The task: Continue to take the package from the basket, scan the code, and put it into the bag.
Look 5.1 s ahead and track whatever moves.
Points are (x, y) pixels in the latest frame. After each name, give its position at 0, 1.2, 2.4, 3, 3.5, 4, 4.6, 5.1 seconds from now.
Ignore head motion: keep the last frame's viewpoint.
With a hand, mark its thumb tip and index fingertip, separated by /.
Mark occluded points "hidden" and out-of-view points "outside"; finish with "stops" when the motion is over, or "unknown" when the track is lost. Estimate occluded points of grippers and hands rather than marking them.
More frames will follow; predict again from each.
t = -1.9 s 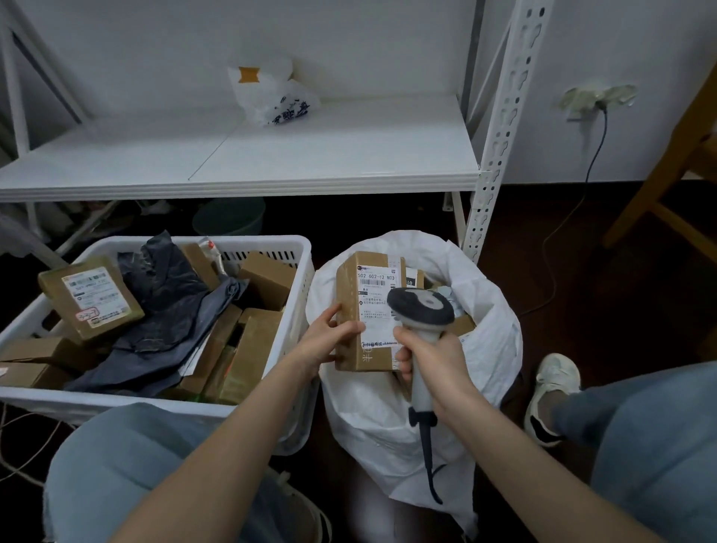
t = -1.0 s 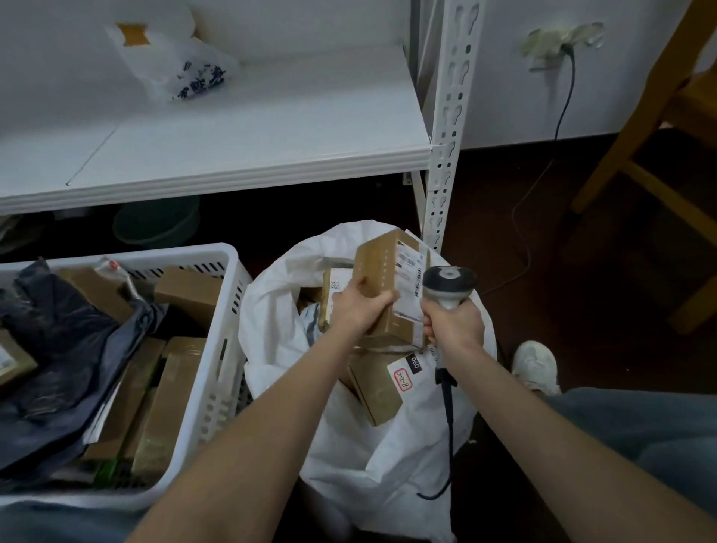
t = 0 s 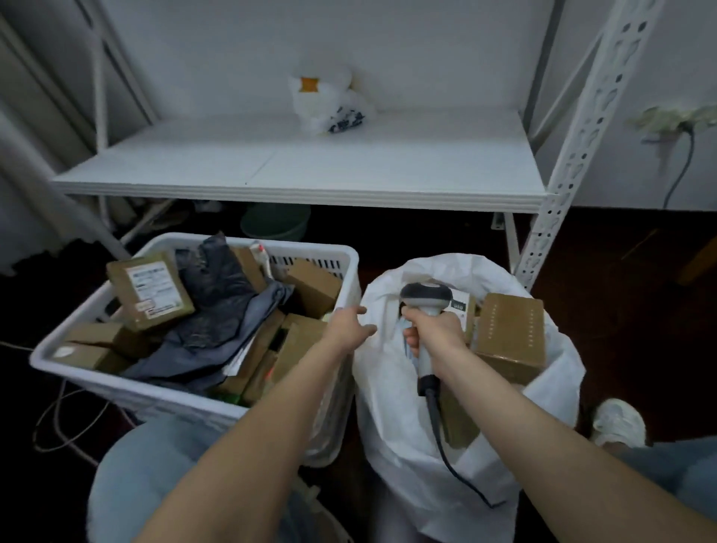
handheld barcode scanner: (426, 317) (295, 294) (477, 312) (494, 349) (512, 363) (488, 289) (473, 300) (483, 303)
black plastic mailer: (213, 286) (219, 275) (378, 307) (416, 306) (434, 315) (404, 340) (402, 351) (407, 359)
left hand: (377, 325)/(363, 307) (234, 303)/(235, 307) (289, 292)/(285, 292) (361, 272)/(349, 277) (373, 294)/(375, 287) (403, 263)/(418, 270) (381, 300)/(380, 284) (400, 335)/(396, 335)
right hand: (403, 312)/(406, 324) (276, 290)/(279, 297) (437, 312)/(439, 313) (450, 347)/(466, 339) (475, 362)/(492, 359) (455, 306)/(465, 289) (441, 308)/(452, 307) (454, 307)/(460, 303)

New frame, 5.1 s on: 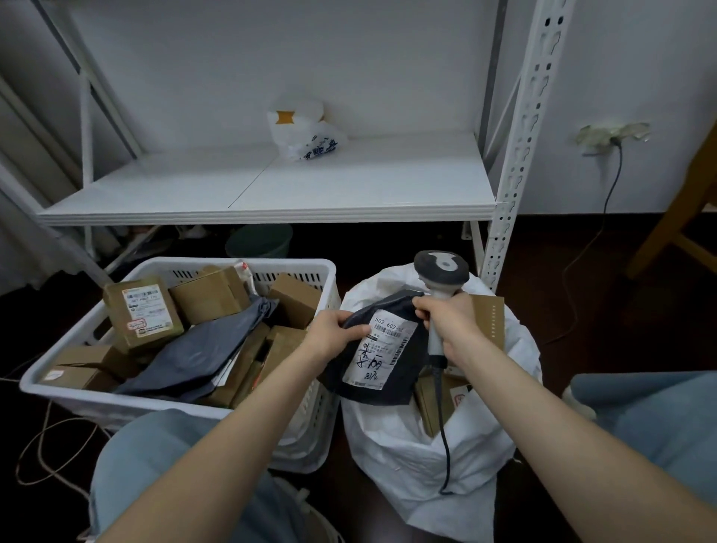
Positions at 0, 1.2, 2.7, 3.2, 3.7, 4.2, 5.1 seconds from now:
handheld barcode scanner: (439, 294) (414, 395) (419, 392) (477, 311) (451, 339) (315, 303) (286, 291)
black plastic mailer: (379, 349) (357, 360) (361, 357) (408, 310) (429, 355) (447, 344) (447, 344)
left hand: (370, 328)/(368, 329) (334, 346)/(335, 344) (340, 342)/(343, 339) (374, 306)/(374, 298) (389, 367)/(387, 350) (276, 328)/(268, 312) (230, 279)/(216, 274)
right hand: (415, 300)/(420, 296) (386, 400)/(391, 415) (391, 397)/(397, 407) (452, 305)/(453, 310) (429, 342)/(429, 346) (298, 306)/(298, 310) (270, 294)/(269, 295)

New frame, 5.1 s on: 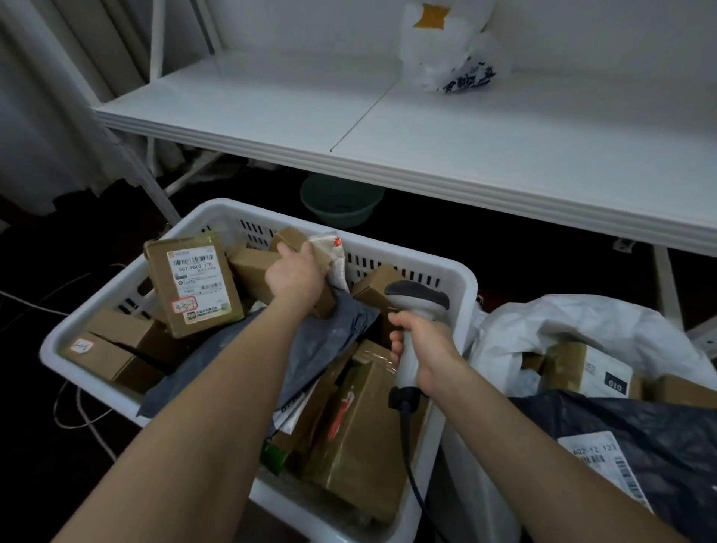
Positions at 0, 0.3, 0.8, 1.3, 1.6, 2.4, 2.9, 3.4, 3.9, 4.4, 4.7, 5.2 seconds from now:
handheld barcode scanner: (416, 324) (459, 357) outside outside outside outside outside outside outside outside (690, 497) (443, 388)
flat cardboard box with red sticker: (274, 278) (292, 292) (498, 369) (648, 471) (582, 438) (565, 429) (561, 422) (556, 417) (569, 413) (529, 429) (534, 443) (545, 431)
left hand: (319, 264)/(301, 250) (289, 271)/(276, 275) (450, 439)/(452, 389) outside/(566, 507) (569, 542)/(524, 478) (555, 522)/(518, 468) (551, 513)/(515, 462) (547, 506)/(515, 460) (556, 467)/(529, 421) (553, 491)/(551, 422) (541, 444)/(533, 412) (353, 377)/(320, 333)
right hand: (388, 319)/(387, 323) (424, 354)/(424, 359) (658, 521)/(649, 502) outside outside outside outside outside outside (667, 515)/(673, 519) (639, 490)/(642, 504) (406, 377)/(408, 389)

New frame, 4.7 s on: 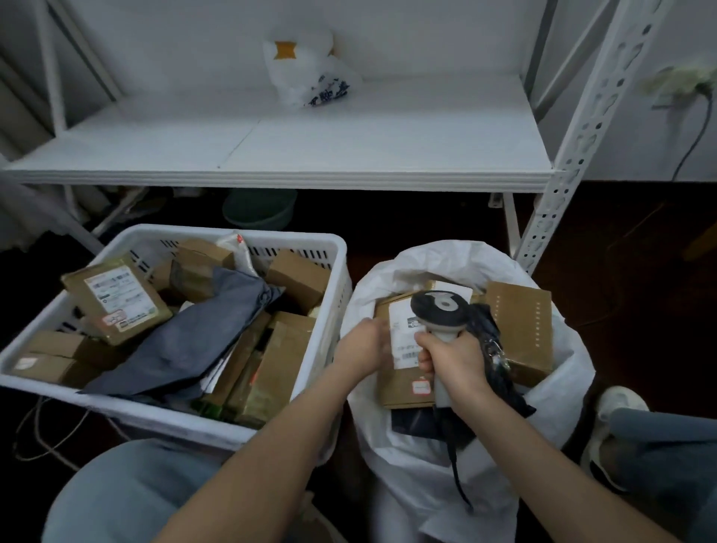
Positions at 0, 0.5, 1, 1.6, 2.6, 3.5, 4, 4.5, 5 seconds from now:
handheld barcode scanner: (441, 333) (290, 307) (306, 314) (334, 332) (452, 314) (544, 306) (510, 274) (528, 270) (489, 419)
large gray plastic mailer: (188, 338) (188, 338) (185, 327) (194, 342) (264, 267) (417, 353) (446, 370) (444, 376) (432, 340)
left hand: (387, 341)/(385, 323) (253, 331)/(225, 306) (208, 312)/(211, 312) (265, 367)/(243, 313) (222, 227)/(221, 233) (341, 314)/(354, 309) (369, 326)/(331, 240) (354, 316)/(353, 315) (357, 347)/(356, 352)
right hand: (417, 338)/(417, 345) (265, 307)/(266, 313) (283, 319)/(283, 326) (307, 335)/(307, 343) (407, 302)/(417, 295) (493, 291)/(508, 288) (467, 295)/(479, 268) (485, 273)/(499, 262) (446, 413)/(451, 434)

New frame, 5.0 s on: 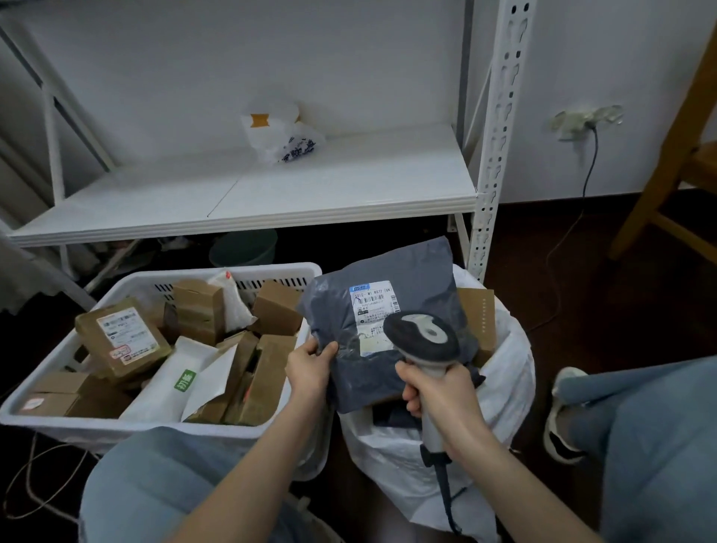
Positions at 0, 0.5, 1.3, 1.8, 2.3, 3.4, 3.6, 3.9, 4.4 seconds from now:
handheld barcode scanner: (427, 366) (422, 365) (455, 336) (439, 335) (379, 312) (324, 300) (369, 297) (429, 325) (427, 390)
large gray plastic mailer: (387, 322) (384, 325) (426, 332) (406, 338) (419, 335) stops
small white bubble envelope: (210, 381) (210, 381) (210, 381) (210, 381) (210, 381) (248, 292) (304, 318) (363, 328) (376, 351)
left hand: (334, 343)/(333, 348) (331, 345)/(331, 345) (402, 346)/(378, 300) (402, 384)/(390, 340) (342, 335)/(337, 311) (235, 293)/(233, 290) (286, 308)/(286, 298) (335, 331)/(338, 327) (351, 348)/(353, 353)
right hand: (397, 367)/(401, 381) (395, 371)/(397, 385) (431, 338)/(435, 346) (418, 338)/(422, 343) (361, 321)/(362, 325) (300, 306)/(305, 305) (340, 310)/(349, 308) (402, 342)/(404, 343) (399, 394)/(403, 407)

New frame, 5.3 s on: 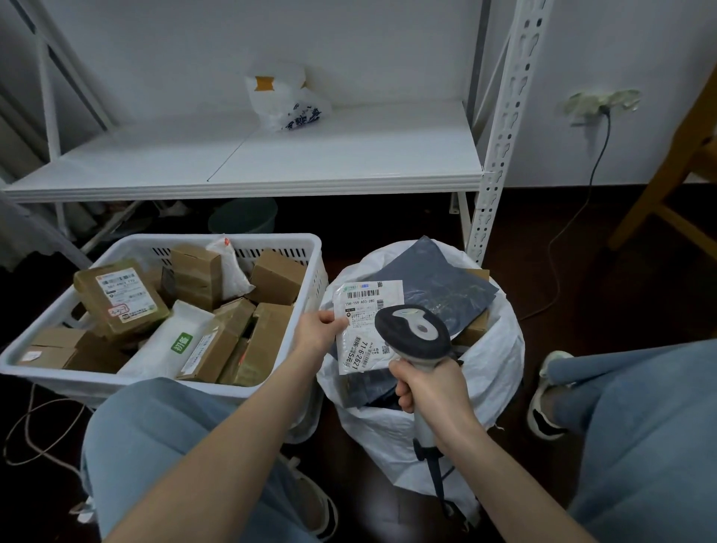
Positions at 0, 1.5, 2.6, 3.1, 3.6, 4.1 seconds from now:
handheld barcode scanner: (419, 360) (374, 287) (303, 296) (406, 289) (455, 314) (453, 314)
small white bubble envelope: (369, 326) (396, 305) stops
flat taped cardboard box: (217, 340) (217, 340) (220, 304) (323, 271) (386, 277) (371, 318)
left hand: (344, 318)/(347, 322) (344, 302)/(346, 287) (227, 312)/(211, 303) (288, 272)/(299, 252) (352, 288)/(353, 295) (326, 278)/(324, 283)
right hand: (391, 368)/(393, 381) (355, 291)/(355, 298) (284, 299)/(285, 305) (381, 263)/(383, 274) (417, 309)/(433, 304) (422, 321)/(428, 307)

